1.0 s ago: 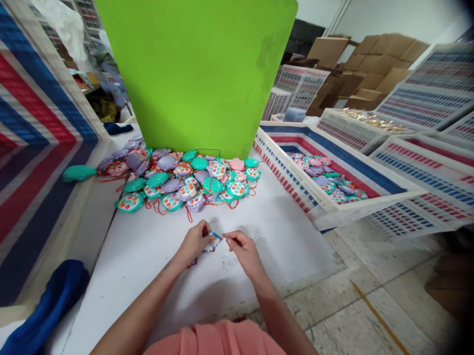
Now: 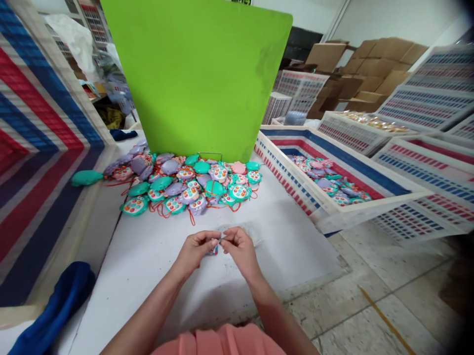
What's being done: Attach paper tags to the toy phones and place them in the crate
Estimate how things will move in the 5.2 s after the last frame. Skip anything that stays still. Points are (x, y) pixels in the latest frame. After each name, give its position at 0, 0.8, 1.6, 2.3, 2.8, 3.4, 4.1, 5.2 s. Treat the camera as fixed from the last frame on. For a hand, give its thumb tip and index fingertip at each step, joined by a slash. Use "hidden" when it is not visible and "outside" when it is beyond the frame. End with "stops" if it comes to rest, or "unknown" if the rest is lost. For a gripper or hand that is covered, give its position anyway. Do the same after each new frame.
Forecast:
blue and white paper tag: (216, 248) hidden (222, 257) (219, 264) (244, 219) hidden hidden (237, 285)
purple toy phone: (190, 195) (190, 195) (190, 195) (188, 195) (223, 227) (238, 256) (239, 259) (226, 276)
left hand: (218, 239)/(220, 236) (216, 237)/(216, 241) (182, 205)/(182, 205) (184, 202)/(181, 207) (209, 219)/(207, 226) (224, 250)/(226, 255) (221, 247)/(224, 253) (231, 263)/(238, 262)
right hand: (222, 241)/(225, 235) (227, 237)/(216, 241) (224, 245)/(226, 250) (221, 250)/(221, 256) (247, 217)/(245, 218) (240, 222)/(238, 225) (247, 225)/(245, 229) (236, 270)/(239, 276)

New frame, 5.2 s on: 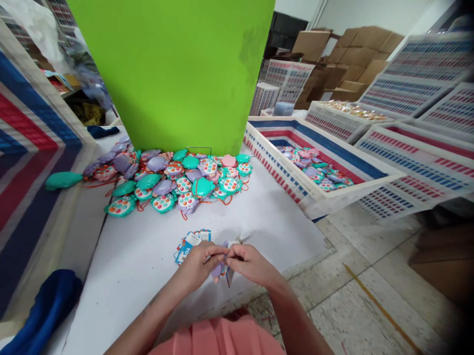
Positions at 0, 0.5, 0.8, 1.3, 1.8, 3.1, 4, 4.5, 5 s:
blue and white paper tag: (230, 275) (225, 270) (223, 266) (218, 261) (214, 264) (231, 236) hidden hidden hidden
purple toy phone: (218, 268) (220, 264) (215, 260) (216, 254) (216, 258) (220, 256) hidden hidden hidden
left hand: (223, 255)/(230, 254) (219, 253)/(236, 242) (210, 249)/(224, 244) (213, 254)/(218, 254) (210, 252)/(210, 250) (205, 251)/(207, 246) (205, 255)/(210, 256) (190, 246)/(194, 240) (191, 238)/(188, 240)
right hand: (229, 261)/(232, 267) (224, 250)/(221, 255) (225, 247)/(223, 251) (221, 249)/(219, 252) (218, 252)/(214, 254) (243, 221)/(241, 227) (211, 254)/(204, 248) (228, 233)/(230, 234) (220, 242)/(219, 240)

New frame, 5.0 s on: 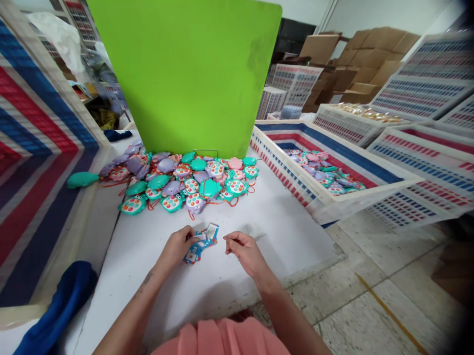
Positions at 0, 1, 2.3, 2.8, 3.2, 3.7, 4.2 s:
blue and white paper tag: (199, 237) (208, 236) (210, 239) (215, 244) (212, 239) (213, 256) (219, 250)
left hand: (198, 238)/(196, 239) (210, 241)/(209, 237) (212, 245)/(213, 240) (213, 248)/(215, 242) (208, 243)/(207, 248) (207, 243)/(207, 248) (192, 219)/(192, 219)
right hand: (227, 242)/(226, 240) (222, 245)/(222, 249) (221, 243)/(219, 246) (216, 254)/(215, 252) (215, 246)/(214, 236) (212, 250)/(208, 249) (220, 247)/(220, 254)

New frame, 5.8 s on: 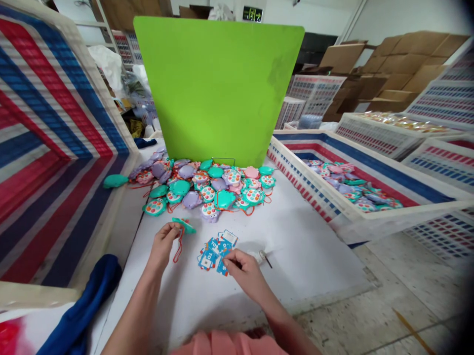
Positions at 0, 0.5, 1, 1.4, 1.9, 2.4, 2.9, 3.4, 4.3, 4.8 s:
blue and white paper tag: (224, 264) (232, 281) (234, 280) (231, 276) (239, 274) (247, 271) (247, 273) hidden hidden hidden
teal toy phone: (184, 226) (219, 265) (231, 271) (233, 278) (235, 278) (237, 279) (237, 278) (236, 284) (357, 179) hidden
left hand: (180, 225)/(182, 228) (217, 252)/(222, 252) (229, 264)/(231, 271) (232, 267)/(241, 262) (240, 281)/(253, 285) (228, 264)/(227, 261) (227, 264)/(229, 262) (230, 267)/(231, 268) (238, 275)/(240, 263) (233, 261)/(238, 262)
right hand: (226, 260)/(225, 268) (229, 266)/(233, 275) (231, 267)/(230, 263) (234, 262)/(232, 268) (232, 266)/(233, 269) (237, 266)/(233, 269) (238, 266)/(235, 275) (238, 268)/(236, 277) (363, 176)/(365, 170) (235, 255)/(227, 250)

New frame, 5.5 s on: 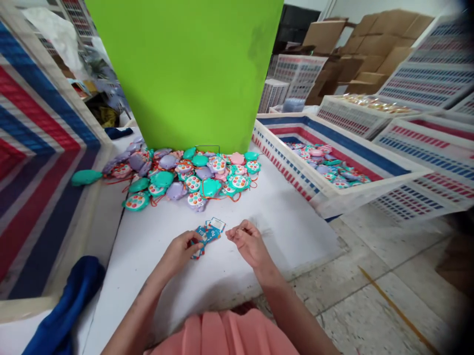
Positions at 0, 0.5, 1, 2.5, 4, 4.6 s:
blue and white paper tag: (218, 224) (219, 224) (214, 227) (216, 234) (239, 246) (237, 248)
left hand: (201, 243)/(202, 240) (216, 226)/(218, 217) (215, 226)/(216, 227) (213, 234)/(213, 241) (215, 195)/(213, 195) (214, 196)/(213, 196)
right hand: (237, 231)/(240, 231) (235, 235)/(233, 234) (228, 237)/(228, 238) (220, 243)/(220, 226) (239, 235)/(239, 238) (236, 235)/(235, 239)

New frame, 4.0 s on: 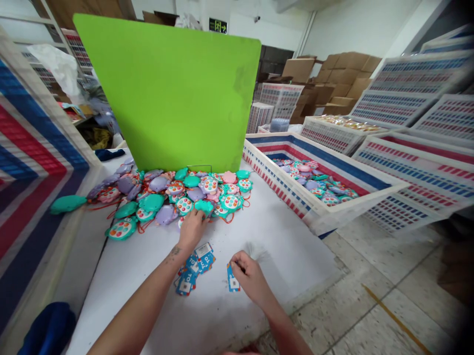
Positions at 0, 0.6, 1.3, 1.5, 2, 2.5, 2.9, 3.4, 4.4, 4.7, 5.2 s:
blue and white paper tag: (233, 279) (231, 282) (227, 289) (227, 290) (225, 288) (223, 283) (219, 276) (216, 275) hidden hidden hidden
teal toy phone: (204, 207) (204, 208) (203, 236) (203, 235) (204, 236) (206, 232) (212, 245) (211, 245) (216, 248) stops
left hand: (207, 218)/(205, 218) (206, 220)/(205, 219) (191, 245)/(192, 241) (194, 246)/(192, 242) (197, 246)/(198, 250) (200, 241)/(199, 243) (207, 241)/(204, 245) (208, 247)/(209, 248) (215, 271)/(221, 268) (214, 272)/(217, 270) (211, 265)/(223, 263)
right hand: (233, 264)/(232, 268) (229, 265)/(229, 269) (226, 271)/(225, 275) (226, 271)/(224, 275) (224, 270)/(223, 273) (222, 266)/(220, 269) (217, 257)/(215, 260) (214, 255)/(213, 257) (213, 249)/(210, 250) (215, 250)/(212, 250) (214, 256)/(209, 255)

